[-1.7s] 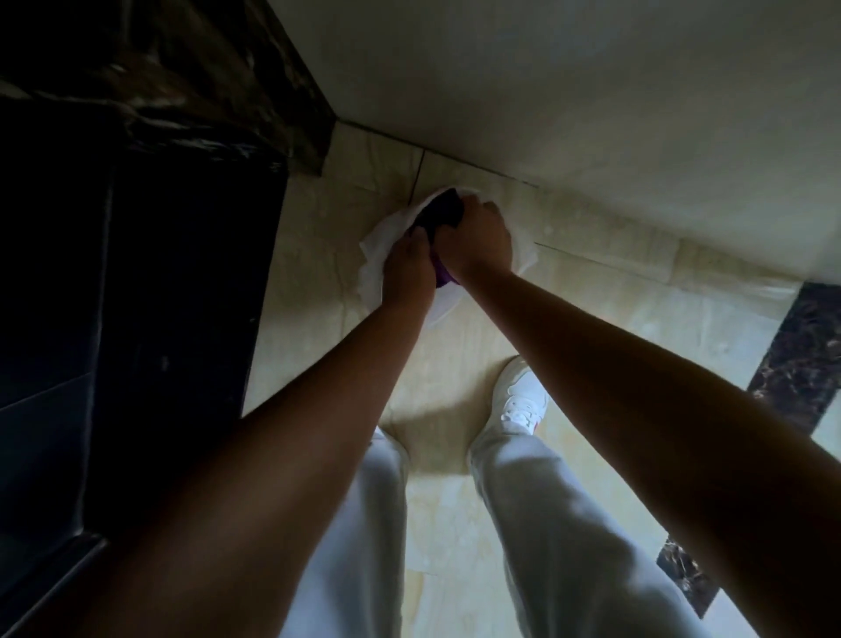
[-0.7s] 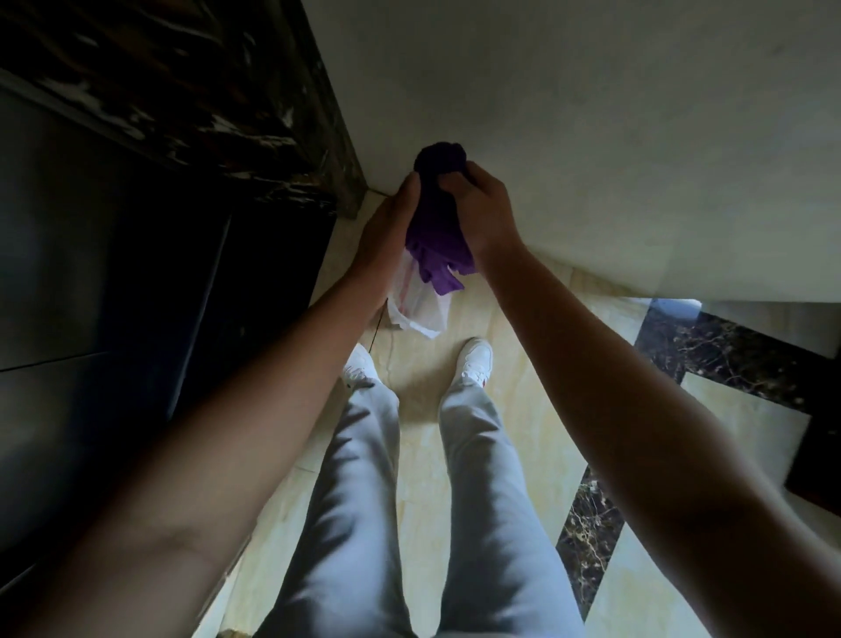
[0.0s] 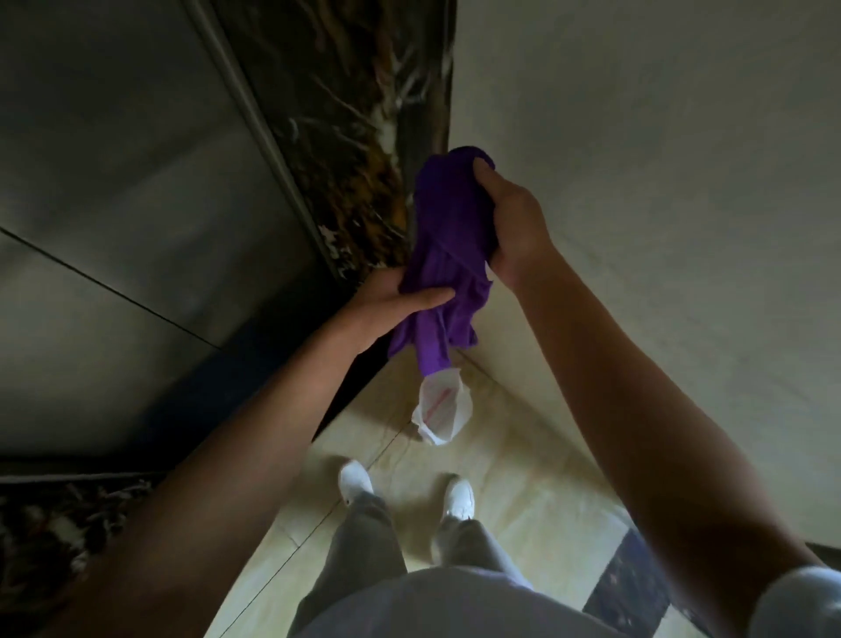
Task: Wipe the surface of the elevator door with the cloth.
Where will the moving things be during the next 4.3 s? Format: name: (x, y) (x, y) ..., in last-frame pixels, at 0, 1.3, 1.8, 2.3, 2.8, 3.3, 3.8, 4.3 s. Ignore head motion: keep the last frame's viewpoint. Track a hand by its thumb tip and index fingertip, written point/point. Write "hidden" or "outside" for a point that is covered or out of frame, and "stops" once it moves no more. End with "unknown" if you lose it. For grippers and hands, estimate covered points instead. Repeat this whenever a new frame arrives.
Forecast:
purple cloth: (448, 250) outside outside outside outside hidden hidden outside
left hand: (453, 298)/(446, 281) outside outside outside outside unknown
right hand: (469, 171)/(454, 188) outside outside outside outside unknown

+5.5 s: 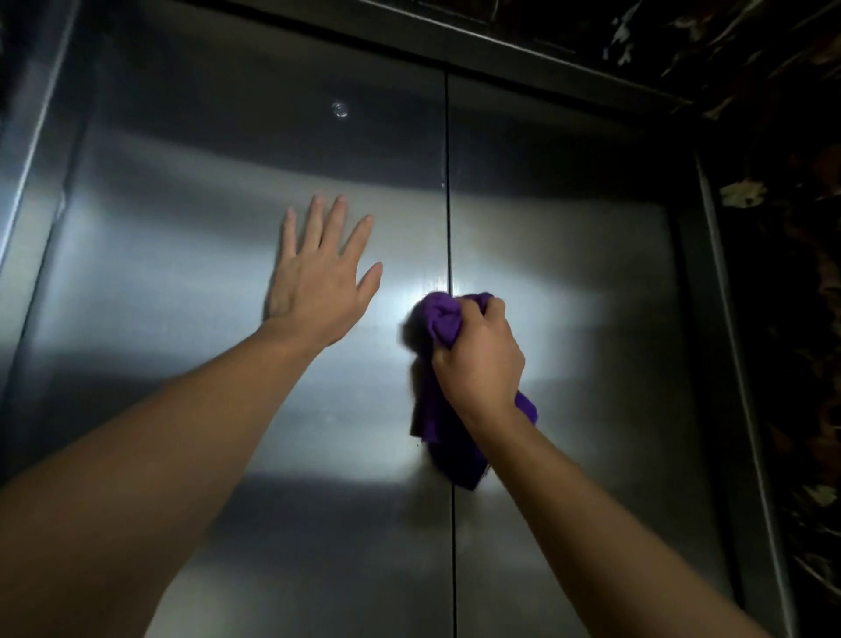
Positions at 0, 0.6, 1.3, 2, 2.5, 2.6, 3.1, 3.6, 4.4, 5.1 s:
purple cloth: (457, 384) (445, 163) (447, 165) (450, 136) (357, 112) (374, 115) (444, 131) (333, 108) (323, 93) (309, 91)
left hand: (377, 261)/(361, 210) (358, 163)/(345, 130) (355, 162)/(340, 128) (357, 163)/(344, 126) (309, 162)/(268, 117) (309, 160)/(268, 120) (310, 164)/(273, 124) (305, 181)/(269, 123) (267, 197)/(230, 134) (251, 195)/(230, 133)
right hand: (445, 336)/(453, 311) (444, 113)/(461, 94) (440, 115)/(467, 91) (444, 85)/(469, 69) (347, 49)/(359, 22) (374, 54)/(380, 30) (465, 64)/(473, 61) (333, 35)/(334, 29) (329, 28)/(332, 23) (302, 38)/(312, 19)

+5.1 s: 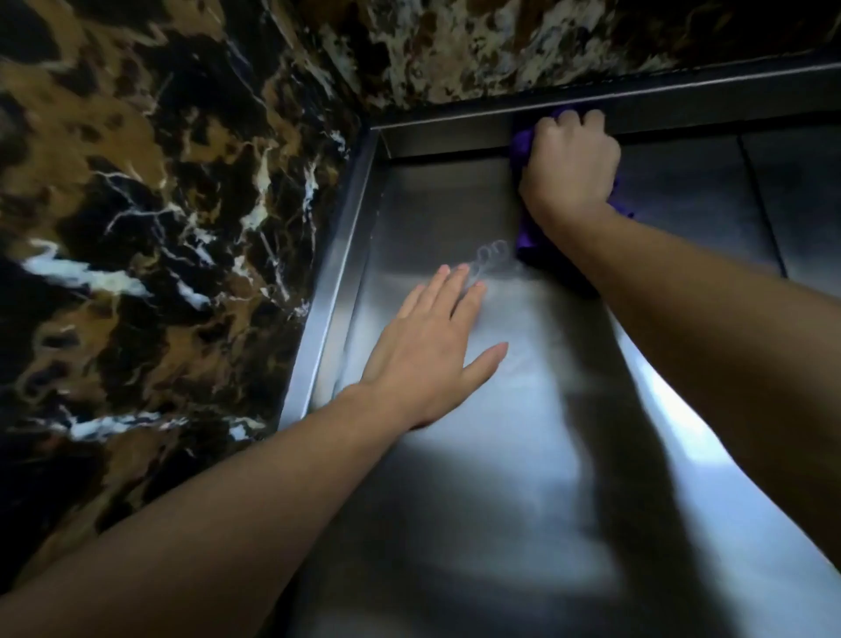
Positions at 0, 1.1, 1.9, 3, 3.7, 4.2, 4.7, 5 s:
purple cloth: (549, 210) (408, 223) (358, 370) (389, 283) (360, 458) outside outside outside
left hand: (501, 343)/(477, 277) (360, 287)/(351, 217) (326, 264)/(316, 186) (315, 287)/(308, 211) (259, 461)/(248, 352) outside/(166, 593) outside outside
right hand: (544, 161)/(553, 140) (381, 160)/(411, 161) (352, 294)/(371, 270) (377, 210)/(386, 194) (342, 370)/(350, 343) (292, 575)/(314, 529) outside outside

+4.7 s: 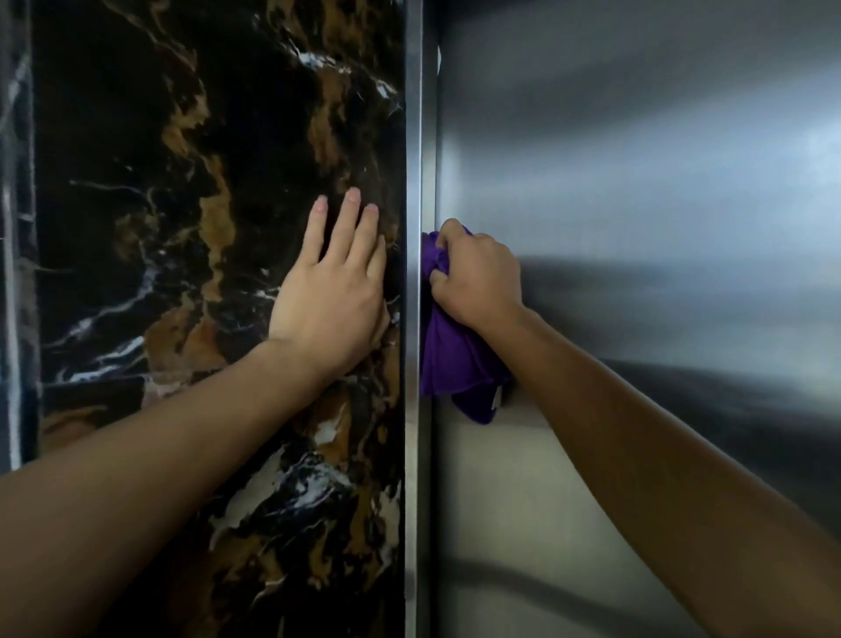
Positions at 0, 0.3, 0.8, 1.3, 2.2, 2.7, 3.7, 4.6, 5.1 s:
purple cloth: (457, 334) (455, 397) (459, 488) (452, 627) outside outside outside outside outside
left hand: (394, 293)/(377, 222) (393, 418)/(386, 356) (383, 595)/(386, 538) outside outside outside outside outside outside
right hand: (436, 265)/(444, 243) (435, 332)/(442, 306) (440, 439)/(439, 414) (436, 585)/(439, 554) outside outside outside outside outside

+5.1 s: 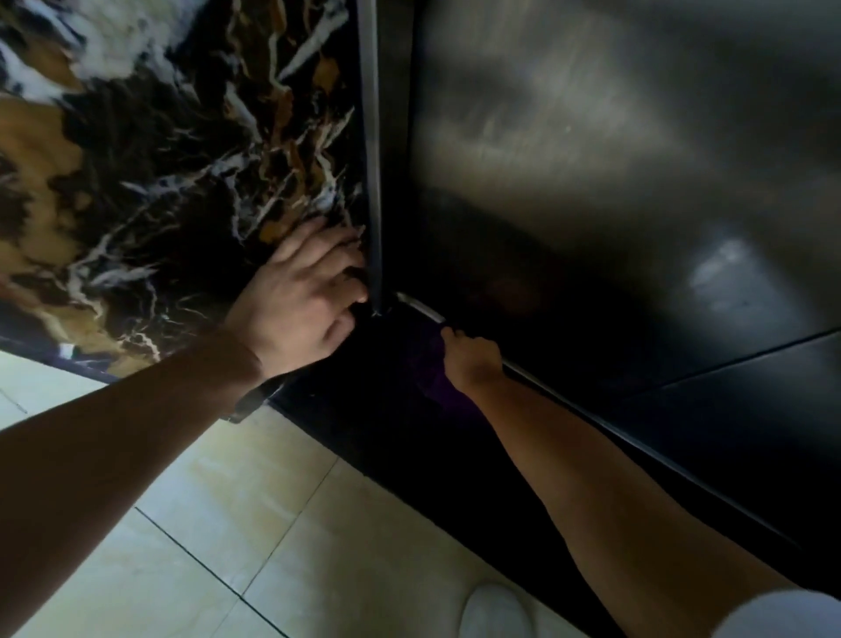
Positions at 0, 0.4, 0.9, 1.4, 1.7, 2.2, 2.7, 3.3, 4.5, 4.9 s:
purple cloth: (444, 372) (518, 417) (495, 395) (541, 435) (584, 474) (574, 465) (664, 521) (747, 579) outside outside
left hand: (341, 303)/(350, 295) (436, 362)/(434, 343) (462, 433)/(461, 380) (450, 468)/(446, 408) (477, 494)/(473, 447) (527, 514)/(531, 464) (594, 542)/(599, 500) (638, 559)/(633, 514) (699, 554)/(751, 521) outside
right hand: (454, 351)/(450, 329) (527, 399)/(523, 371) (503, 386)/(494, 359) (549, 424)/(553, 391) (616, 465)/(617, 430) (583, 458)/(583, 414) (696, 518)/(691, 480) (789, 579)/(797, 548) outside outside

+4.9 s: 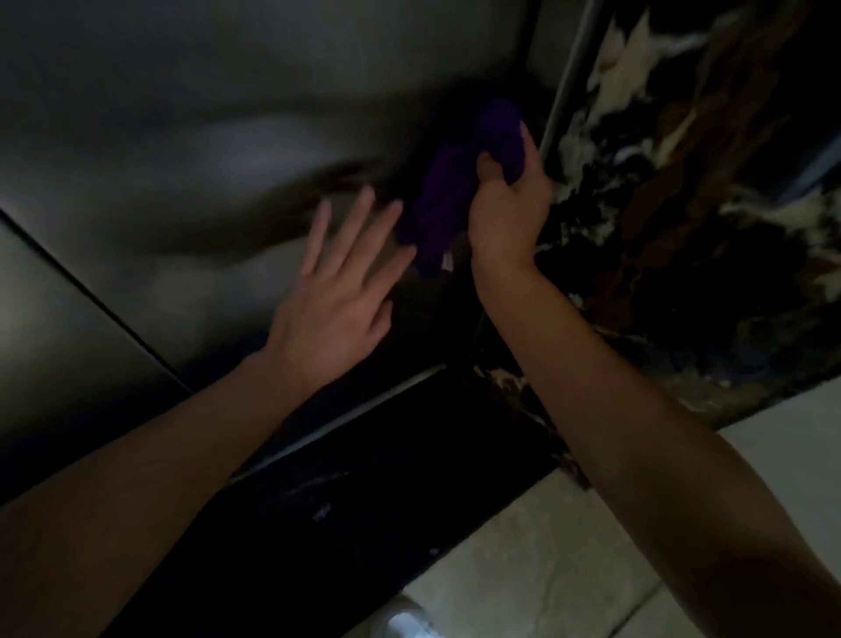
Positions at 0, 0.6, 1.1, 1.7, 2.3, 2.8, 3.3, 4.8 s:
purple cloth: (463, 178) outside outside hidden hidden hidden hidden hidden
left hand: (379, 299)/(397, 243) (306, 193)/(343, 101) unknown
right hand: (481, 168)/(505, 133) outside outside unknown

